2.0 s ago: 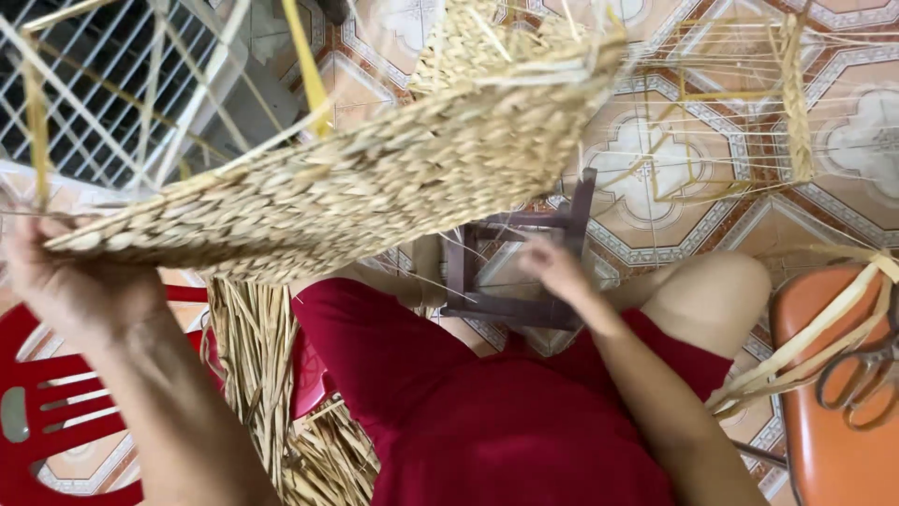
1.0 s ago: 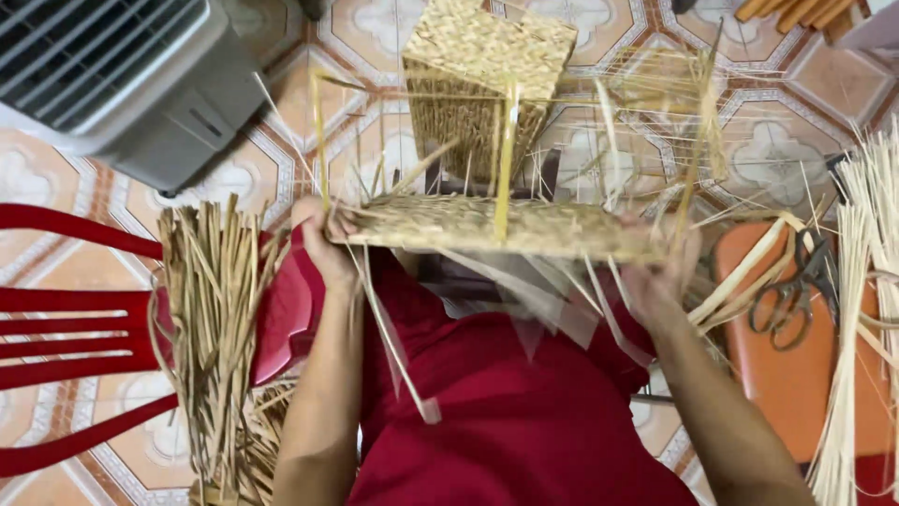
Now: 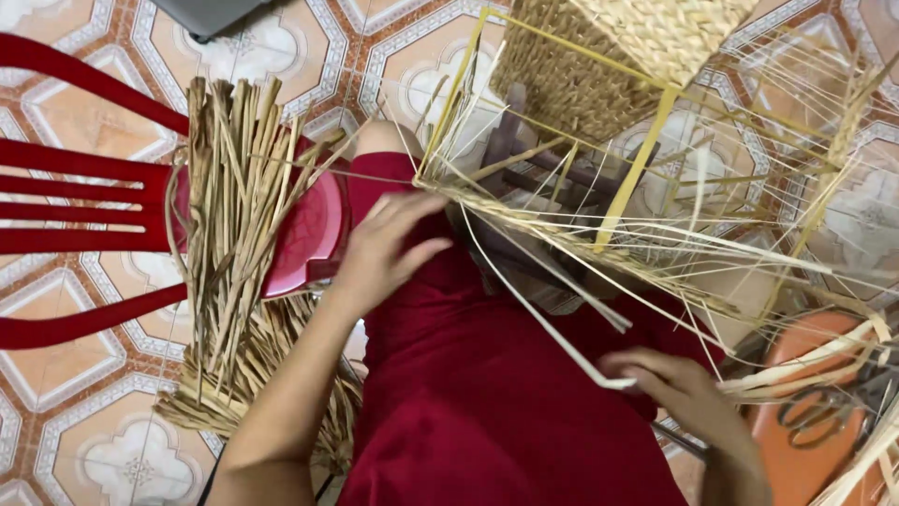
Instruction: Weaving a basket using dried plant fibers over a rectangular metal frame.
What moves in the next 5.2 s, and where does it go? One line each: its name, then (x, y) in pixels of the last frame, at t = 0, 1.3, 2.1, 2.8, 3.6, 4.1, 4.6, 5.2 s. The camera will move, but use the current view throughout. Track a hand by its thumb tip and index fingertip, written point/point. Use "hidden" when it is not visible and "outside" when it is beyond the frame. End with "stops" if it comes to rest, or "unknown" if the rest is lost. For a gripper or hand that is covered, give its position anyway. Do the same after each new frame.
partly woven basket on a yellow rectangular metal frame: (618, 183) (618, 183) (618, 183) (618, 183) (591, 159) (588, 161) (601, 164) (595, 170)
left hand: (442, 243)/(436, 197) (480, 169)/(488, 159) (530, 240)/(517, 198) (519, 191)/(516, 161) (609, 211)/(616, 188) (610, 179)/(606, 161) (603, 273)/(597, 264) (606, 262)/(604, 240)
right hand: (635, 363)/(617, 357) (532, 115)/(530, 90) (533, 149)/(535, 153) (587, 362)/(581, 324) (618, 196)/(613, 186) (638, 156)/(620, 154) (696, 237)/(686, 209) (684, 162)/(705, 127)

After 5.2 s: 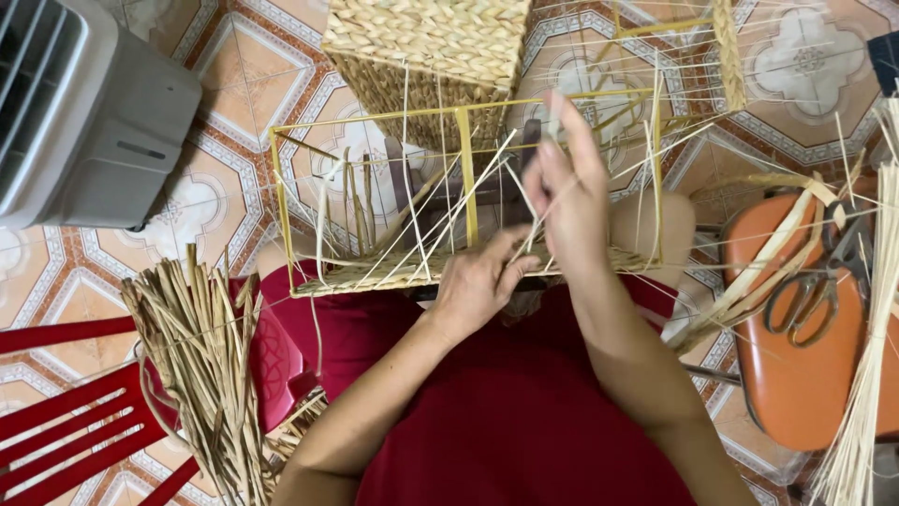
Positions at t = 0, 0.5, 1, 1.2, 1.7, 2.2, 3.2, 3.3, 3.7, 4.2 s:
partly woven basket on a yellow rectangular metal frame: (468, 200) (465, 193) (464, 183) (456, 186) (451, 186) (451, 186) (446, 192) stops
left hand: (534, 262)/(524, 243) (522, 235)/(515, 221) (535, 245)/(533, 222) (552, 256)/(539, 231) (529, 170)/(539, 182) (531, 174)/(538, 184) (533, 186)/(541, 200) (535, 190)/(540, 198) (578, 229)/(576, 215) (559, 186)/(564, 195)
right hand: (543, 152)/(548, 107) (525, 129)/(554, 74) (568, 202)/(571, 174) (547, 152)/(543, 125) (571, 315)/(576, 288) (556, 120)/(540, 129) (578, 165)/(569, 165) (570, 141)/(559, 146) (583, 144)/(575, 128) (622, 227)/(623, 218)

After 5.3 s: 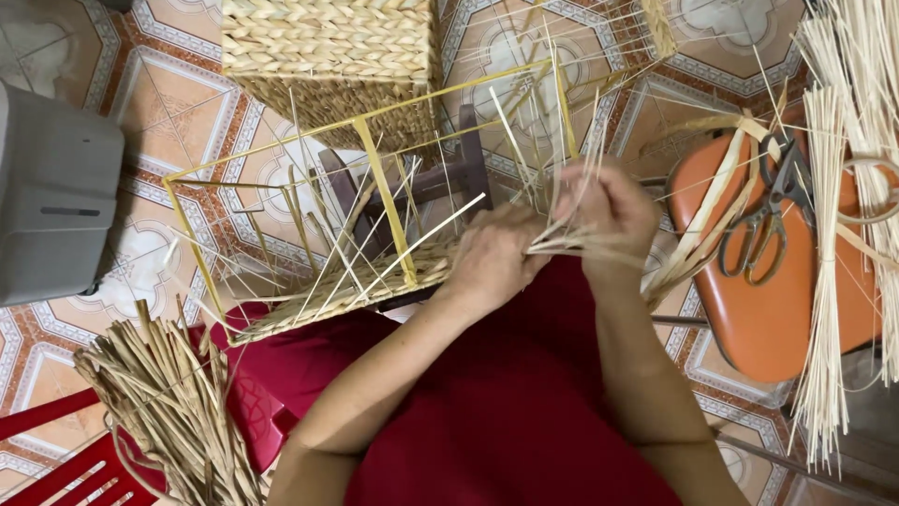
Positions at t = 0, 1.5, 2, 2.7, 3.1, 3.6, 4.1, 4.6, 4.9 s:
partly woven basket on a yellow rectangular metal frame: (386, 211) (388, 222) (390, 213) (398, 209) (421, 180) (386, 164) (344, 176) (415, 93) (500, 115)
left hand: (550, 252)/(551, 238) (557, 260)/(567, 247) (551, 222)/(556, 213) (545, 227)/(522, 162) (518, 257)/(484, 256) (442, 150)/(428, 153) (303, 114)/(323, 114) (102, 116)/(111, 82) (411, 219)/(378, 181)
right hand: (582, 178)/(566, 176) (606, 165)/(566, 159) (548, 116)/(546, 100) (576, 243)/(575, 237) (606, 247)/(601, 242) (525, 255)/(513, 242) (524, 207)/(511, 201) (616, 54)/outside (682, 49)/outside

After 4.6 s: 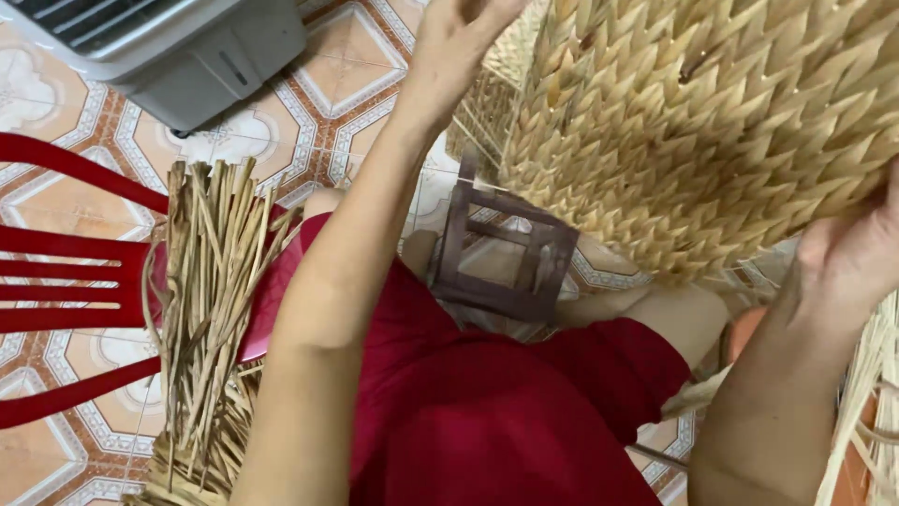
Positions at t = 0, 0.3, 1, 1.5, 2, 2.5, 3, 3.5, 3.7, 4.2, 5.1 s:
partly woven basket on a yellow rectangular metal frame: (695, 119) (740, 166) (562, 184) (577, 216) (575, 225) (576, 215) (583, 219) (588, 217) (593, 213) (593, 223) (596, 220)
left hand: (512, 7)/outside (548, 223)/(539, 183) (591, 255)/(592, 241) (587, 307)/(592, 296) (512, 346)/(518, 335) (448, 262)/(451, 244) (445, 220)/(432, 222) (480, 285)/(467, 240) (486, 311)/(492, 235) (502, 242)/(508, 246) (553, 265)/(541, 248)
right hand: outside/(895, 90) outside (539, 252)/(540, 240) (518, 279)/(519, 267) (521, 296)/(516, 277) (556, 348)/(546, 310) (455, 311)/(452, 258) (490, 231)/(487, 231) (505, 228)/(501, 223) (533, 286)/(542, 262) (560, 226)/(559, 210)

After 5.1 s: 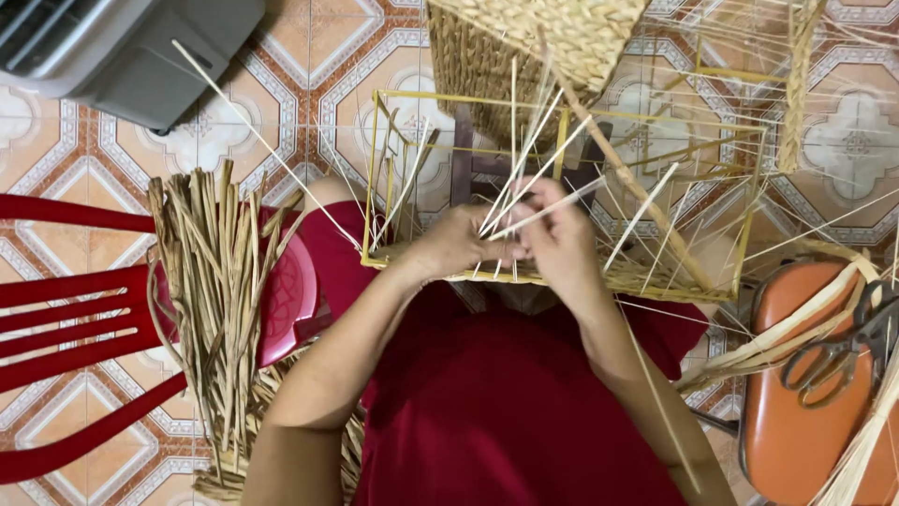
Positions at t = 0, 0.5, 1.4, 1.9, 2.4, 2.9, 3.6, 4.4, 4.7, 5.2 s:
left hand: (518, 258)/(506, 234) (456, 209)/(471, 216) (465, 293)/(463, 284) (467, 291)/(467, 284) (470, 282)/(472, 268) (493, 280)/(485, 265) (476, 192)/(469, 196) (352, 131)/(355, 94) (420, 368)/(429, 348) (545, 285)/(561, 272)
right hand: (521, 212)/(518, 192) (493, 257)/(480, 243) (503, 293)/(508, 284) (512, 277)/(514, 270) (522, 300)/(545, 298) (516, 292)/(538, 297) (533, 318)/(543, 290) (484, 266)/(492, 256) (524, 318)/(518, 281) (687, 247)/(684, 214)

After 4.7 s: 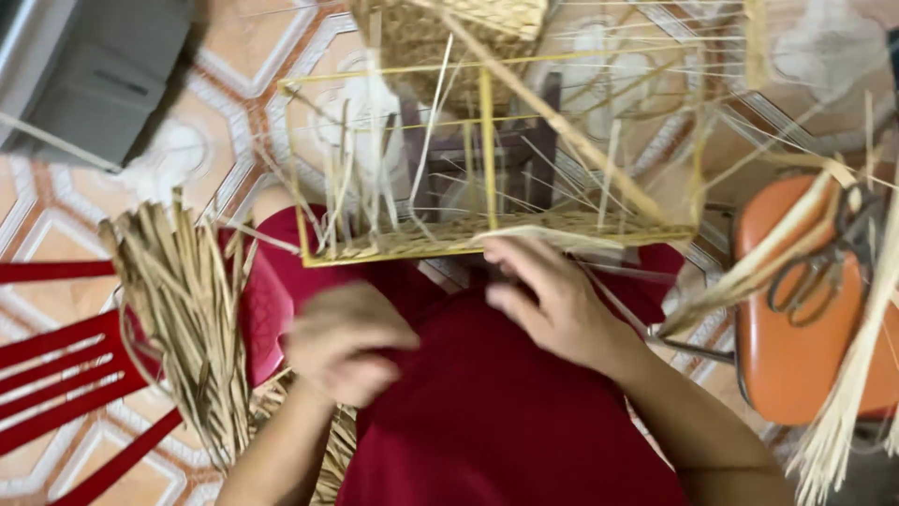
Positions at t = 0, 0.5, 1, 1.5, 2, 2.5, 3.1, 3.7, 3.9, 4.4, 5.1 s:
partly woven basket on a yellow rectangular metal frame: (492, 171) (484, 165) (485, 164) (487, 166) (489, 169) (484, 165) (484, 170) (480, 167) (485, 155) (493, 149) (486, 161)
left hand: (382, 357)/(393, 335) (515, 251)/(528, 234) (539, 262)/(541, 220) (530, 196)/(535, 191) (534, 213)/(527, 182) (536, 231)/(532, 232) (561, 221)/(551, 221) (568, 248)/(573, 215) (588, 246)/(587, 224) (596, 243)/(590, 245) (595, 240)/(581, 216)
right hand: (496, 288)/(484, 251) (657, 186)/(649, 152) (582, 159)/(574, 161) (623, 272)/(610, 242) (536, 182)/(532, 172) (622, 234)/(616, 215) (589, 207)/(590, 205) (584, 217)/(582, 222) (596, 221)/(594, 222) (615, 239)/(607, 231) (580, 162)/(578, 166)

